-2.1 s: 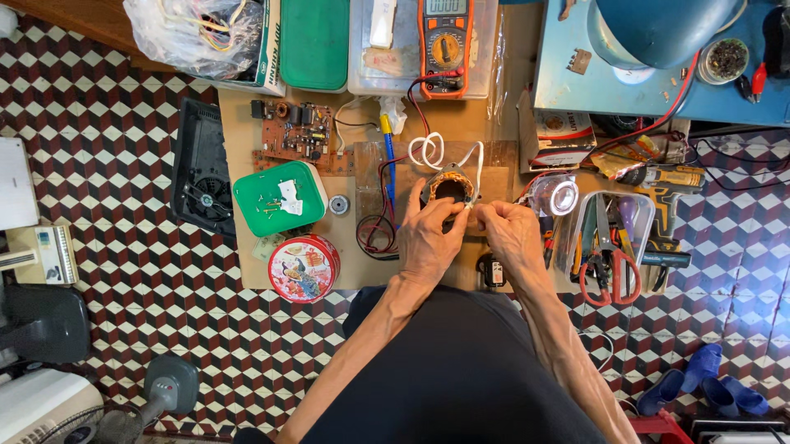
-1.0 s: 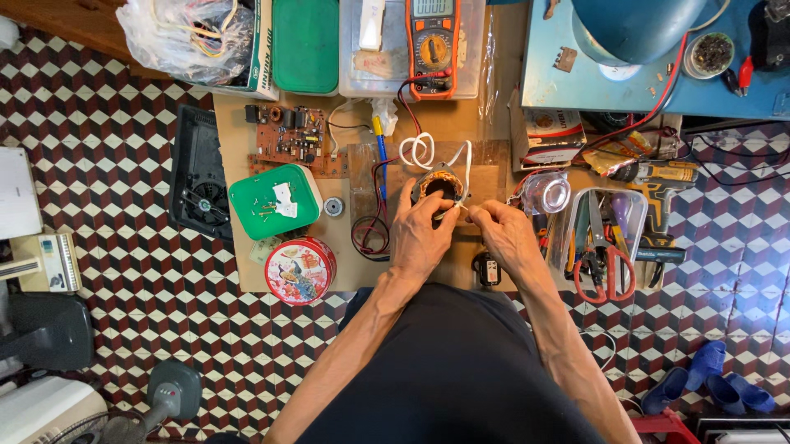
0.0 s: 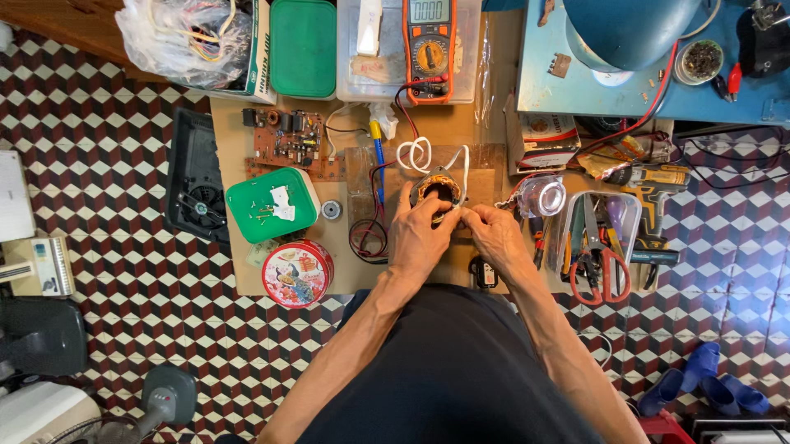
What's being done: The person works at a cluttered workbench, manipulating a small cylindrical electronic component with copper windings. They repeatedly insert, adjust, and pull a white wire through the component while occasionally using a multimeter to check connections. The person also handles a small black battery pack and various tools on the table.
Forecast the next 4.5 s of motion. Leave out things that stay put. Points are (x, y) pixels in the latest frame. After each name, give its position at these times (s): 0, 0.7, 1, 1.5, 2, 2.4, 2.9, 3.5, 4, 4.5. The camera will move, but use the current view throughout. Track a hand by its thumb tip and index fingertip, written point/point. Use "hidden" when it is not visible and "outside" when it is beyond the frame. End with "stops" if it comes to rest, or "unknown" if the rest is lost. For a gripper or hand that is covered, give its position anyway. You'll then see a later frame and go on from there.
thin white lacing string: (500, 203) (504, 201) (507, 195) (515, 202) (502, 238) (501, 265) (518, 272) (526, 266) (506, 278) (519, 276)
left hand: (457, 213)/(447, 206) (459, 207)/(450, 202) (461, 206)/(451, 201) (462, 210)/(452, 200) (456, 207)/(444, 198) (477, 321)/(485, 299) (491, 365)/(497, 359) (428, 387)/(430, 381) (444, 336)/(452, 323) (438, 321)/(436, 320)
right hand: (465, 208)/(464, 225) (468, 214)/(469, 224) (467, 212)/(472, 227) (466, 209)/(470, 219) (547, 271)/(535, 264) (544, 320)/(528, 323) (550, 291)/(541, 297) (544, 257)/(538, 261) (447, 337)/(442, 315) (449, 322)/(450, 312)

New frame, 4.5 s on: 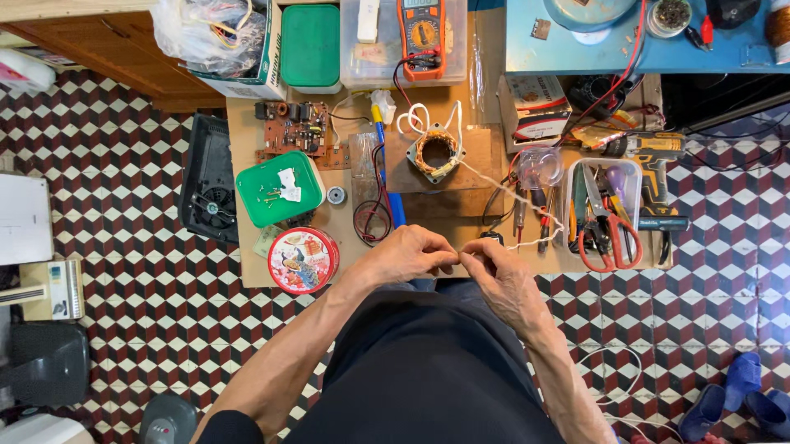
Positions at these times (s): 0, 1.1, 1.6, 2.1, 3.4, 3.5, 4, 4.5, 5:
motor stator with copper windings: (436, 153) (446, 160) (443, 161) (438, 142) (418, 148) (420, 147) (427, 150) (435, 150) (437, 145)
thin white lacing string: (533, 207) (514, 178) (513, 171) (506, 138) (484, 114) (488, 113) (488, 113) (494, 111) (495, 117)
left hand: (455, 259)/(454, 264) (440, 177)/(437, 157) (445, 201)/(444, 169) (438, 160)/(428, 159) (417, 163)/(419, 158) (417, 163)/(419, 157) (425, 167)/(423, 160) (437, 169)/(428, 156) (439, 165)/(430, 155)
right hand: (466, 259)/(467, 253) (483, 193)/(482, 196) (479, 191)/(476, 195) (481, 169)/(477, 170) (439, 152)/(449, 148) (439, 150)/(450, 148) (448, 156)/(456, 155) (459, 160)/(464, 162) (460, 152)/(465, 155)

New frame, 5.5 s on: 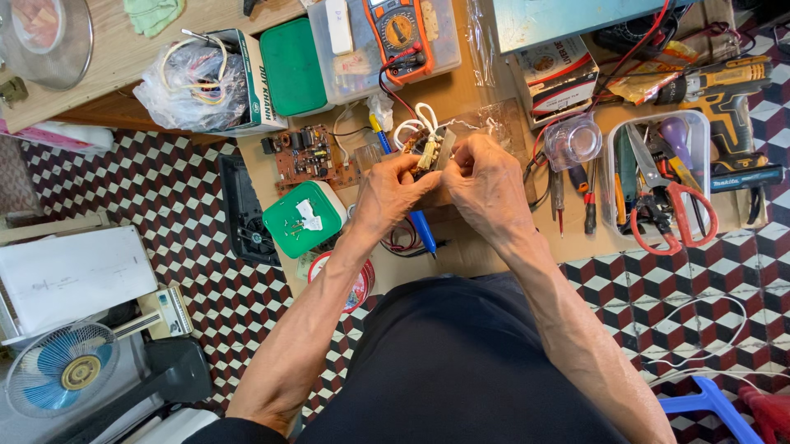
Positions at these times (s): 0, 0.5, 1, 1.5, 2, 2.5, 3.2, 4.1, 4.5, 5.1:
motor stator with copper windings: (432, 152) (435, 166) (441, 173) (439, 178) (430, 178) (432, 185) (453, 185) (453, 185) (437, 186) (435, 185)
thin white lacing string: (486, 125) (493, 126) (491, 151) (463, 157) (482, 204) (489, 189) (473, 156) (490, 148) (500, 183) (508, 177)
left hand: (436, 177)/(424, 163) (454, 192)/(444, 173) (458, 203)/(451, 184) (453, 184)/(456, 186) (423, 184)/(419, 183) (442, 173)/(439, 173) (475, 166)/(478, 170) (484, 156)/(487, 159) (439, 179)/(443, 167) (459, 208)/(447, 192)
right hand: (451, 163)/(460, 161) (464, 179)/(470, 181) (476, 194)/(477, 191) (474, 196)/(475, 195) (500, 216)/(507, 210) (521, 198)/(517, 177) (480, 166)/(459, 134) (491, 171)/(482, 170) (575, 170)/(565, 171) (568, 162)/(564, 163)

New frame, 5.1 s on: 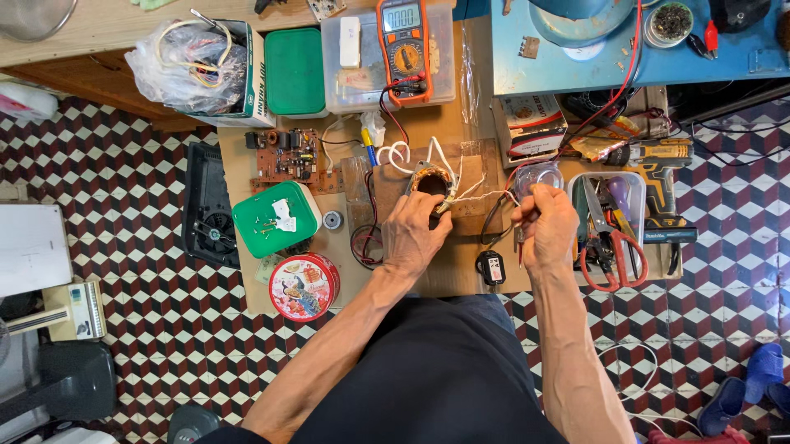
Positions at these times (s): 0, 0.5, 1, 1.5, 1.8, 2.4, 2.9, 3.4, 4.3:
motor stator with copper windings: (432, 189) (462, 158) (445, 167) (442, 174) (439, 176) stops
thin white lacing string: (491, 194) (543, 166) (557, 233) (492, 196) (465, 192) (463, 191) (459, 188) (510, 189) (526, 195)
left hand: (448, 213)/(440, 198) (471, 182)/(469, 170) (456, 197)/(450, 183) (453, 202)/(447, 185) (451, 206)/(446, 185) (450, 206)/(445, 186) (447, 205)/(442, 186) (445, 206)/(441, 187) (452, 171)/(448, 175)
right hand: (541, 187)/(537, 188) (629, 158)/(628, 158) (688, 280)/(687, 280) (543, 220)/(546, 218) (467, 185)/(464, 187) (464, 186)/(468, 190) (467, 184)/(462, 189) (464, 180)/(462, 191) (464, 183)/(459, 183)

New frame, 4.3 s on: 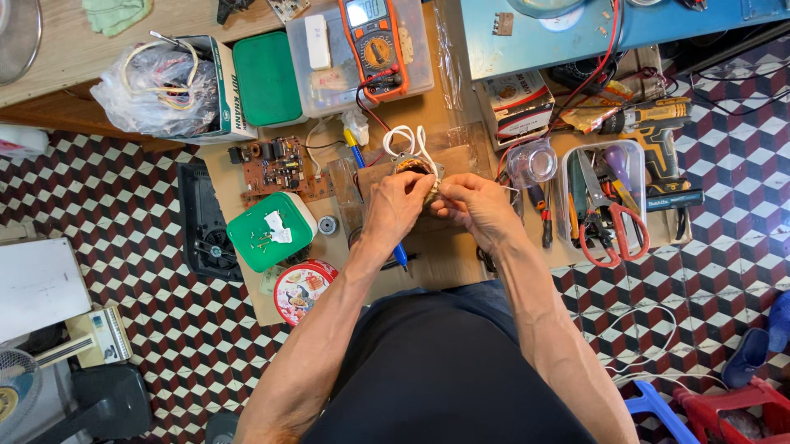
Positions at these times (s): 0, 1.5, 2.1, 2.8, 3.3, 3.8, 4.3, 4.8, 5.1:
thin white lacing string: (511, 191) (442, 187) (440, 185) (441, 182) (434, 188) (436, 189) (448, 190) (450, 194) (454, 222)
left hand: (431, 175)/(429, 178) (434, 185)/(425, 200) (437, 184)/(433, 194) (440, 182)/(434, 190) (438, 168)/(425, 192) (437, 170)/(426, 193) (427, 210)/(423, 189) (429, 204)/(426, 192) (430, 203)/(427, 191)
right hand: (446, 184)/(442, 184) (455, 183)/(451, 186) (446, 186)/(444, 192) (444, 184)/(444, 193) (444, 186)/(443, 192) (444, 189)/(445, 194) (460, 195)/(448, 183) (457, 212)/(454, 215) (468, 229)/(474, 227)

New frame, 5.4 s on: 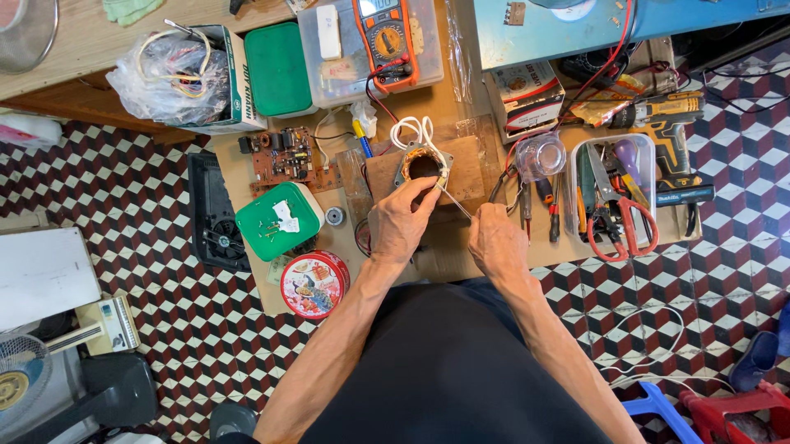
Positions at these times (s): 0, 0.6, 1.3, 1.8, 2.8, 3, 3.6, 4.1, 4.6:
thin white lacing string: (462, 208) (503, 187) (502, 186) (510, 193) (511, 188) (511, 185) (511, 177) (440, 168) (442, 165)
left hand: (437, 191)/(433, 178) (435, 192)/(434, 179) (436, 194)/(431, 182) (437, 194)/(433, 181) (439, 197)/(432, 181) (439, 197)/(431, 180) (437, 195)/(434, 179) (431, 176)/(424, 155) (437, 172)/(428, 154)
right hand: (473, 218)/(481, 217) (449, 191)/(448, 193) (450, 190)/(452, 186) (457, 190)/(459, 193) (449, 188)/(451, 191) (451, 188)/(452, 193) (451, 183)/(460, 187) (447, 172)/(445, 168) (449, 166)/(451, 165)

